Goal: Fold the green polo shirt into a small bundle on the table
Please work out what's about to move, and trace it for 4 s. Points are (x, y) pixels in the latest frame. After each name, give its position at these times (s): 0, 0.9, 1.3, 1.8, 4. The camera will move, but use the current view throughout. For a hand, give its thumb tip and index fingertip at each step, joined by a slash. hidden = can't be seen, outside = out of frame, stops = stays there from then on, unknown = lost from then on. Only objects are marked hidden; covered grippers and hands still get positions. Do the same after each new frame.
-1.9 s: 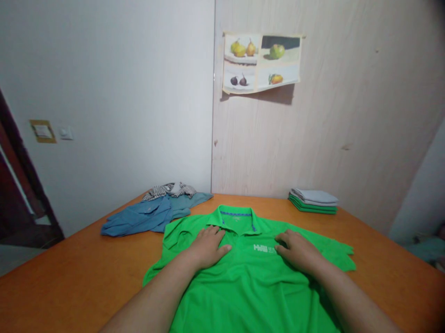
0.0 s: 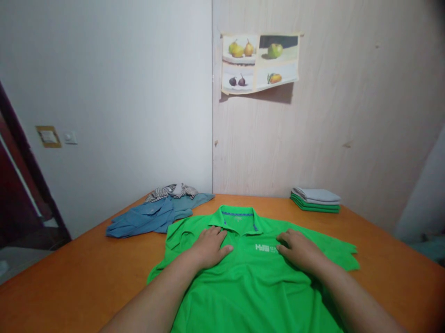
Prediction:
left hand: (233, 249)/(229, 235) (234, 250)/(230, 237) (234, 250)/(229, 235) (235, 247)/(229, 233) (194, 223)/(196, 225)
right hand: (279, 247)/(278, 243) (279, 247)/(278, 243) (279, 247)/(278, 243) (282, 245)/(278, 236) (278, 222)/(276, 225)

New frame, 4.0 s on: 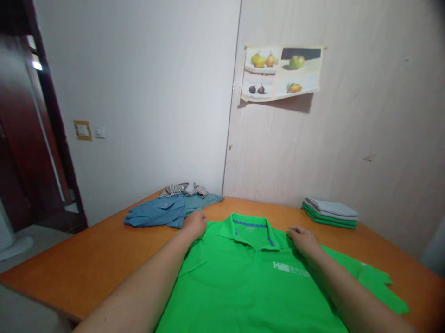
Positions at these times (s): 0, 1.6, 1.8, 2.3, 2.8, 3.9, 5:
green polo shirt: (249, 282) (257, 277) stops
left hand: (203, 222)/(205, 224) (229, 218)/(229, 221) (236, 229)/(236, 234) (237, 244)/(235, 248) (243, 250)/(245, 246) (249, 256)/(245, 244) (258, 254)/(252, 240)
right hand: (288, 230)/(286, 233) (287, 232)/(283, 234) (287, 231)/(283, 234) (287, 232)/(281, 231) (285, 249)/(283, 246) (270, 238)/(272, 250) (263, 245)/(258, 236)

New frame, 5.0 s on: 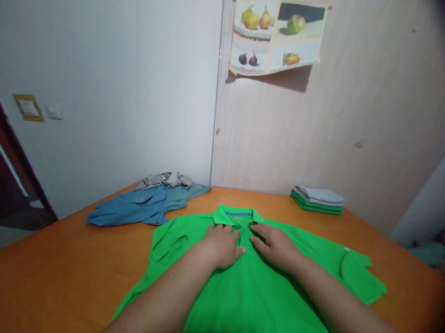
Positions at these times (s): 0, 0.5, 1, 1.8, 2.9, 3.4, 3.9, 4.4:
left hand: (247, 249)/(241, 233) (244, 248)/(240, 241) (240, 250)/(241, 239) (237, 239)/(243, 238) (229, 231)/(228, 236) (224, 231)/(226, 230) (228, 229)/(228, 228) (226, 223)/(228, 226)
right hand: (252, 239)/(247, 228) (251, 240)/(247, 229) (247, 245)/(241, 229) (243, 251)/(237, 234) (241, 247)/(238, 231) (241, 248)/(232, 234) stops

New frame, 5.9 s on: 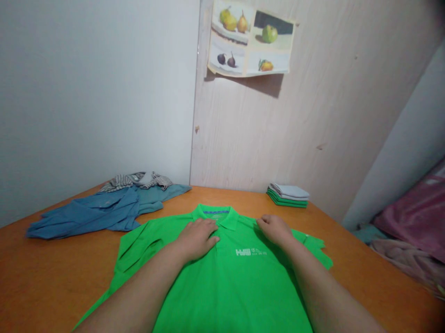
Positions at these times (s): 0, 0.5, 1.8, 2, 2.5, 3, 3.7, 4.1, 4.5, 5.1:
right hand: (258, 222)/(261, 231) (277, 219)/(275, 224) (260, 218)/(258, 215) (250, 227)/(257, 218) (239, 231)/(245, 218) (234, 235)/(239, 219) (237, 230)/(238, 219) (240, 227)/(241, 224) (241, 228)/(245, 218) (250, 225)/(264, 218)

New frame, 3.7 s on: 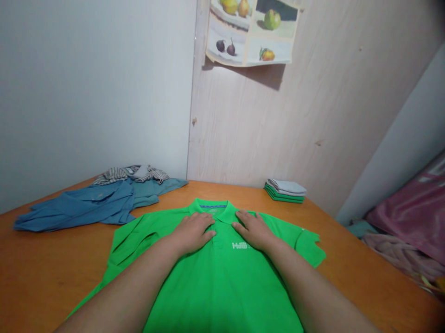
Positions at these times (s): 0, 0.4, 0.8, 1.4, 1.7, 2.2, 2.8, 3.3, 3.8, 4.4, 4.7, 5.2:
right hand: (233, 225)/(235, 213) (236, 221)/(238, 218) (237, 222)/(242, 213) (247, 220)/(260, 212) (244, 221)/(255, 212) unknown

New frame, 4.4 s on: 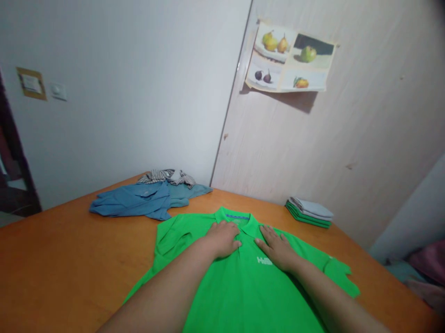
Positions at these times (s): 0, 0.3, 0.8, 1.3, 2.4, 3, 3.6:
left hand: (240, 246)/(239, 238) (241, 246)/(240, 237) (243, 246)/(241, 237) (243, 246)/(241, 237) (242, 247)/(241, 238) (240, 244)/(241, 221) (222, 223)/(226, 219)
right hand: (256, 241)/(260, 228) (254, 229)/(257, 221) (245, 224)/(249, 216) (243, 225)/(248, 217) (242, 223)/(249, 215) (239, 239)/(238, 223) (234, 244)/(233, 229)

